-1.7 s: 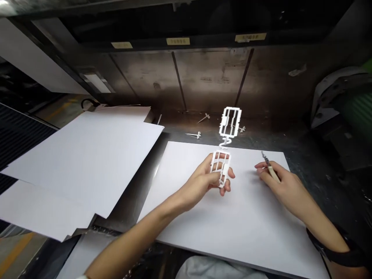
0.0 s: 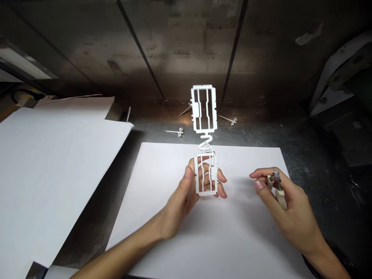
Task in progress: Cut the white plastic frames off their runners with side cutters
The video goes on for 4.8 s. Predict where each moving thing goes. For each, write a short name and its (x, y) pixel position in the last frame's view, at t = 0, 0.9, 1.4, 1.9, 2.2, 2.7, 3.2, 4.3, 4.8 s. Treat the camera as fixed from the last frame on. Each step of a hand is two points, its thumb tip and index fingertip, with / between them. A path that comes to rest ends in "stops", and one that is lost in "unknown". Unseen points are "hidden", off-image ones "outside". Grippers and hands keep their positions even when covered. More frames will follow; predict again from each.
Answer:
white plastic frame: (206, 174) (216, 174) (217, 175) (216, 178) (212, 193) (215, 197) (215, 199) (211, 197) (211, 192)
white plastic frame: (204, 109) (241, 128) (244, 130) (240, 131) (215, 129) (218, 130) (219, 130) (223, 126) (231, 133)
white plastic runner with long stem: (206, 143) (228, 157) (229, 159) (227, 165) (216, 162) (218, 164) (219, 166) (217, 162) (221, 160)
side cutters with cream handles: (277, 187) (288, 198) (277, 195) (272, 194) (278, 193) (276, 192) (278, 192) (300, 172) (292, 171)
left hand: (189, 162)/(218, 170) (220, 180)/(223, 178) (225, 184)/(226, 169) (223, 181)/(224, 173) (230, 185)/(220, 182) (234, 194)/(221, 188) (237, 202)/(222, 188) (233, 195)/(215, 189) (233, 191)/(220, 180)
right hand: (255, 181)/(252, 181) (255, 189)/(254, 185) (254, 187)/(255, 185) (256, 184)/(255, 185) (258, 185)/(252, 178) (259, 186)/(254, 180) (257, 184)/(254, 181) (274, 179)/(276, 187) (280, 179)/(284, 188)

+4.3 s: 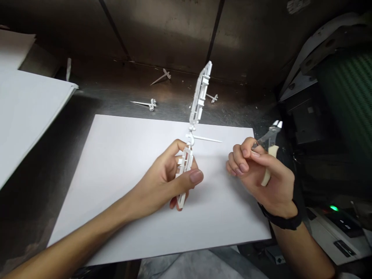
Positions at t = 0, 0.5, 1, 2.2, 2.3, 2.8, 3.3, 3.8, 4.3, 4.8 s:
white plastic frame: (184, 174) (184, 169) (180, 160) (187, 171) (186, 171) (186, 170) (189, 162) (188, 164) (187, 161) (190, 171)
white plastic frame: (201, 92) (210, 102) (174, 92) (206, 101) (207, 102) (204, 104) (228, 127) (222, 133) (220, 125) (230, 140)
white plastic runner with long stem: (192, 136) (197, 135) (177, 125) (195, 138) (195, 139) (194, 138) (208, 147) (206, 150) (203, 145) (210, 156)
side cutters with cream handles: (270, 145) (263, 145) (263, 143) (250, 148) (249, 148) (243, 153) (225, 169) (222, 172) (223, 169) (224, 174)
left hand: (208, 170)/(189, 166) (209, 166)/(195, 157) (172, 135)/(195, 137) (167, 145)/(205, 155) (167, 145)/(204, 156) (181, 147)/(202, 156) (205, 168)/(204, 157) (203, 166)/(201, 139) (201, 164)/(206, 143) (202, 178)/(214, 153)
right hand: (247, 153)/(248, 160) (252, 153)/(255, 162) (244, 162)/(246, 162) (228, 154)/(225, 161) (228, 154)/(226, 163) (225, 150)/(221, 167) (217, 173)/(223, 181) (215, 176)/(226, 183) (214, 174)/(226, 181) (212, 178)/(218, 186)

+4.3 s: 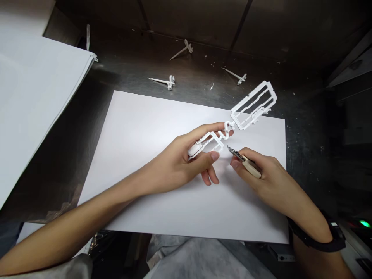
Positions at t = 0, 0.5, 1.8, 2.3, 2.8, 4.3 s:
white plastic frame: (206, 146) (209, 158) (205, 155) (202, 153) (207, 145) (190, 139)
white plastic frame: (254, 105) (266, 125) (243, 136) (237, 171) (232, 166) (216, 137)
white plastic runner with long stem: (227, 129) (235, 144) (232, 146) (224, 157) (242, 130) (213, 101)
side cutters with cream handles: (244, 160) (244, 166) (246, 168) (267, 164) (281, 145) (274, 143)
left hand: (224, 151)/(229, 128) (223, 168)/(239, 141) (218, 168)/(234, 144) (218, 167)/(229, 155) (229, 152)/(224, 141) (211, 133)/(215, 120)
right hand: (233, 165)/(245, 174) (230, 169)/(235, 178) (232, 169)/(253, 185) (244, 163)/(241, 160) (248, 151)/(248, 162) (249, 151)/(238, 154)

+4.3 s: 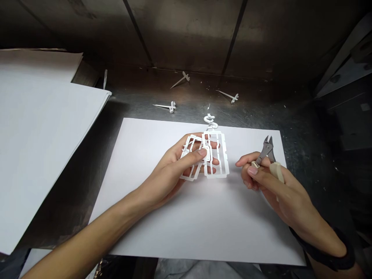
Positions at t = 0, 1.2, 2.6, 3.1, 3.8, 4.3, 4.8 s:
white plastic frame: (192, 157) (192, 155) (193, 155) (202, 174) (202, 169) (204, 171) (202, 169)
white plastic frame: (215, 154) (212, 167) (216, 169) (229, 172) (228, 175) (231, 173) (231, 173)
white plastic runner with long stem: (210, 122) (238, 150) (201, 134) stops
side cutters with cream handles: (270, 157) (246, 175) (252, 170) (267, 163) (260, 159) (262, 157) (263, 156)
left hand: (210, 152)/(213, 139) (209, 159)/(215, 156) (213, 164)/(217, 158) (218, 162)/(229, 162) (201, 140)/(224, 148) (202, 142)/(226, 148) (197, 141)/(221, 146)
right hand: (248, 165)/(238, 168) (234, 177)/(237, 187) (235, 171)/(246, 187) (242, 165)/(248, 179) (240, 163)/(247, 180) (243, 161)/(248, 176) (243, 161)/(247, 175)

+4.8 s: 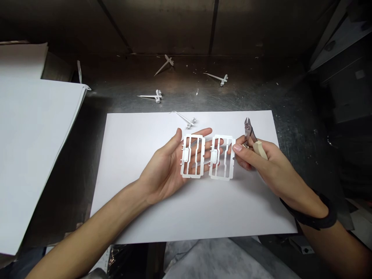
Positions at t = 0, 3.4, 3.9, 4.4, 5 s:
side cutters with cream handles: (252, 137) hidden hidden (270, 131) (270, 127)
left hand: (185, 130)/(210, 132) outside unknown

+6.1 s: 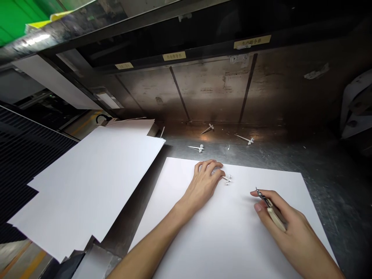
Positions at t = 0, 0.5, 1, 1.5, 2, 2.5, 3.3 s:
white plastic runner with long stem: (227, 179) (248, 203) (251, 210) (267, 199) (265, 206) (271, 203) (267, 199)
side cutters with cream handles: (270, 208) (267, 205) (266, 209) (283, 199) (284, 208) (286, 204) (281, 196)
left hand: (219, 178)/(226, 176) (238, 199)/(247, 199) (240, 204)/(246, 204) (234, 183)/(232, 184) (216, 171)/(207, 182) (228, 176)/(225, 187) (236, 190)/(243, 185)
right hand: (256, 204)/(254, 198) (254, 202)/(252, 206) (251, 209)/(256, 220) (262, 199)/(263, 204) (259, 207)/(262, 209) (263, 203)/(261, 205) (265, 199)/(260, 204)

